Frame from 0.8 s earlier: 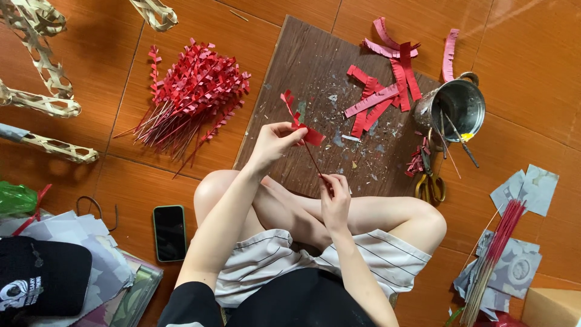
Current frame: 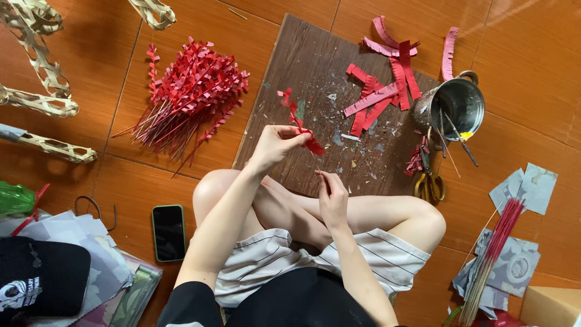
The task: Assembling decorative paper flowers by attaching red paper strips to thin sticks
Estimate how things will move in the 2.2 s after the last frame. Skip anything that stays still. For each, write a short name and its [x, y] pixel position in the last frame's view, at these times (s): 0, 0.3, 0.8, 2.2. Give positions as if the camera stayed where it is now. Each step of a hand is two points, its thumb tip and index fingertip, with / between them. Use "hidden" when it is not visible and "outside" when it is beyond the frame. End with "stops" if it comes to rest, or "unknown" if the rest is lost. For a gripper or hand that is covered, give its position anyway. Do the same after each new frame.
right hand: [322, 176]/[317, 172] [323, 176]/[318, 173] [326, 178]/[325, 172] [332, 170]/[336, 173]

